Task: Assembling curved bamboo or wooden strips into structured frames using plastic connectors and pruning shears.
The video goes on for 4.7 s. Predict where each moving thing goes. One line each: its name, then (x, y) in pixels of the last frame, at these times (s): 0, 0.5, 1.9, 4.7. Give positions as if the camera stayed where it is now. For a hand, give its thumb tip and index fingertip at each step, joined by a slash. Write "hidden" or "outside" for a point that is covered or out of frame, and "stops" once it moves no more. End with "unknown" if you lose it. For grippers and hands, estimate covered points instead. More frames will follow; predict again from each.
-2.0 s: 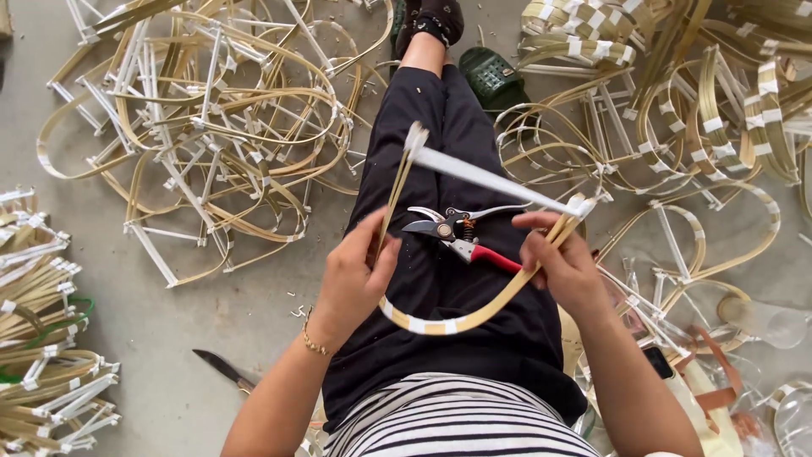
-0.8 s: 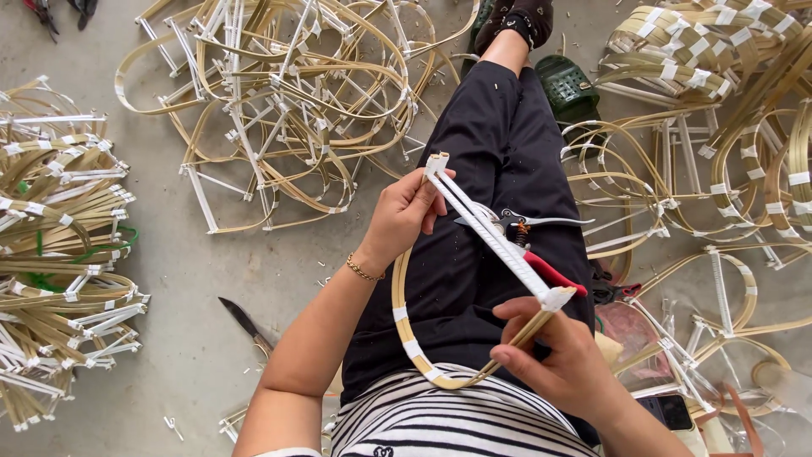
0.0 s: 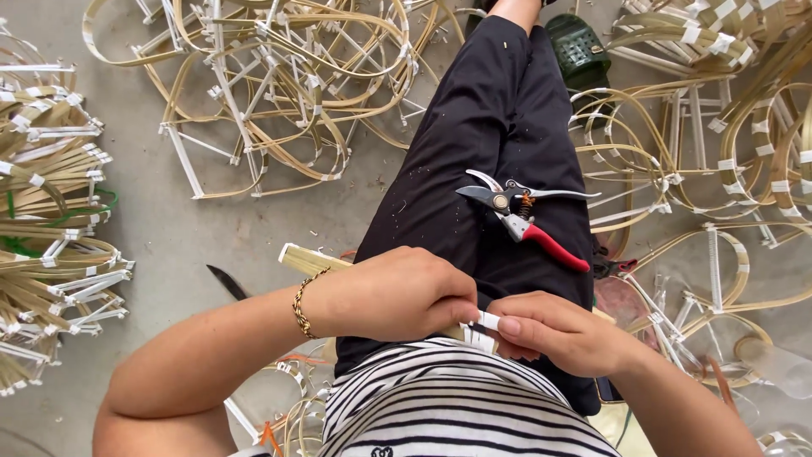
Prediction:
red-handled pruning shears: (518, 213) (518, 213) (534, 242) hidden
U-shaped bamboo frame with white crossbar: (406, 298) (410, 301) (395, 299) (432, 272)
left hand: (472, 322)/(460, 317) (482, 327)/(469, 316) (453, 194)/(479, 175) (439, 192)/(454, 176)
right hand: (501, 320)/(516, 351) (502, 312)/(493, 343) (530, 293)/(525, 227) unknown

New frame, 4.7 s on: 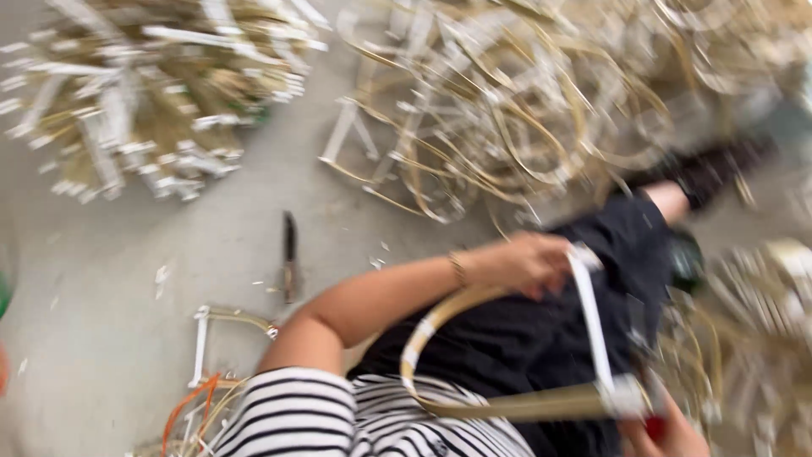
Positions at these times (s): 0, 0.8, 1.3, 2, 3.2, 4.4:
red-handled pruning shears: hidden (587, 392) (623, 377) (623, 377) (644, 394) (609, 365)
U-shaped bamboo frame with white crossbar: (514, 336) (510, 324) (494, 357) (503, 335) (479, 381) (530, 82)
U-shaped bamboo frame with white crossbar: hidden hidden hidden hidden (748, 369) (669, 376)
left hand: (564, 278)/(584, 274) (582, 313)/(603, 298) (564, 405)/(555, 393) (580, 381)/(571, 360) (571, 333)/(586, 338) (504, 227)/(510, 222)

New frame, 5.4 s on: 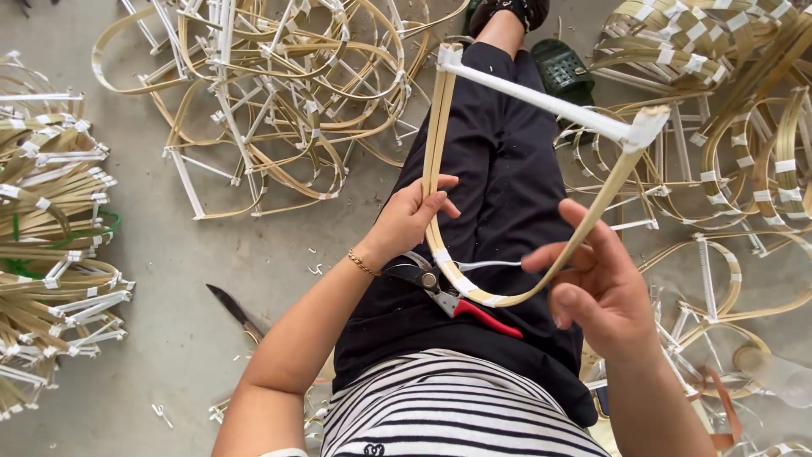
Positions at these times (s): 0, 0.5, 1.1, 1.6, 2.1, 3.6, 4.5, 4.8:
U-shaped bamboo frame with white crossbar: (527, 171) (495, 222) (524, 243) (561, 278) (324, 112) (304, 42) hidden hidden
U-shaped bamboo frame with white crossbar: hidden hidden hidden (613, 163) (613, 163) (566, 156) (525, 178) (506, 192)
left hand: (443, 194)/(454, 182) (435, 154)/(440, 138) (465, 253)/(472, 181) (522, 336)/(544, 260) (236, 122)/(236, 111) (448, 182)/(447, 144) (441, 185)/(422, 140) (440, 140)/(428, 92)
right hand: (567, 290)/(570, 209) (528, 304)/(527, 263) (554, 253)/(538, 247) (563, 249)/(546, 233) (578, 231)/(571, 206) (647, 225)/(606, 199) (573, 220)/(567, 193) (551, 236)/(547, 207)

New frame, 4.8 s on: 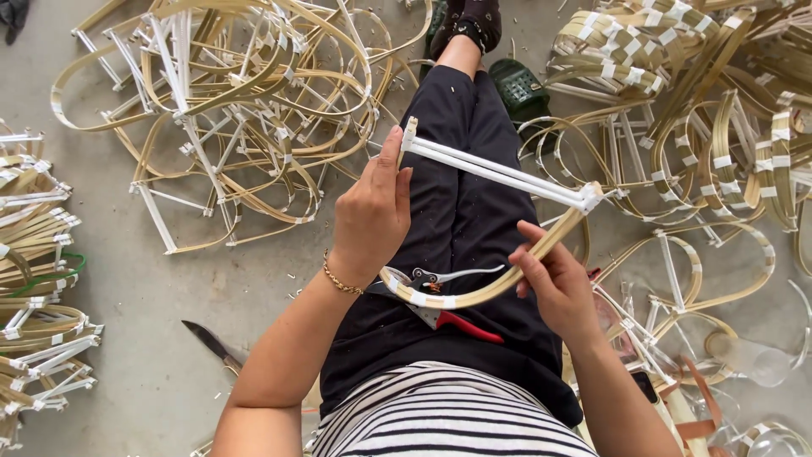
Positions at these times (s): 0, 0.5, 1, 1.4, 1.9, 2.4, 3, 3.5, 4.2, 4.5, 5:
U-shaped bamboo frame with white crossbar: (480, 218) (464, 232) (261, 73) (232, 72) (232, 72) hidden hidden hidden hidden hidden hidden
U-shaped bamboo frame with white crossbar: hidden hidden (573, 178) (573, 178) (573, 187) (536, 164) (520, 163) (521, 179) (480, 234) (478, 254) (309, 270)
left hand: (409, 170)/(393, 125) (387, 164)/(383, 152) (197, 133)/(166, 115) (319, 194)/(313, 183) (453, 164)/(433, 97) (440, 161)/(449, 150) (450, 197)/(457, 186) (439, 198)/(426, 149) (395, 186)/(404, 159) (386, 194)/(407, 169) (375, 180)/(393, 164)
right hand: (527, 258)/(522, 228) (502, 300)/(505, 261) (549, 251)/(553, 225) (559, 221)/(580, 228) (590, 250)/(592, 233) (554, 287)/(533, 246) (519, 267)/(507, 263) (575, 218)/(558, 199) (516, 292)/(513, 260) (509, 326)/(505, 286) (470, 335)/(479, 259)

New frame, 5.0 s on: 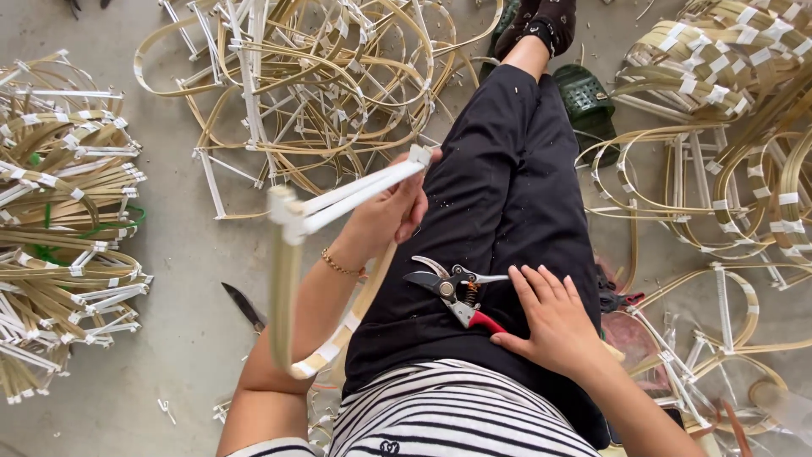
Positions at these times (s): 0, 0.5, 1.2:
red-handled pruning shears: (462, 297) (495, 292) (488, 286)
U-shaped bamboo frame with white crossbar: (343, 254) (384, 312) (400, 308)
left hand: (417, 172)/(436, 158) (443, 222)/(465, 212) (466, 217)/(489, 214)
right hand: (494, 338)/(512, 262) (523, 316)/(518, 280) (531, 263)/(524, 230)

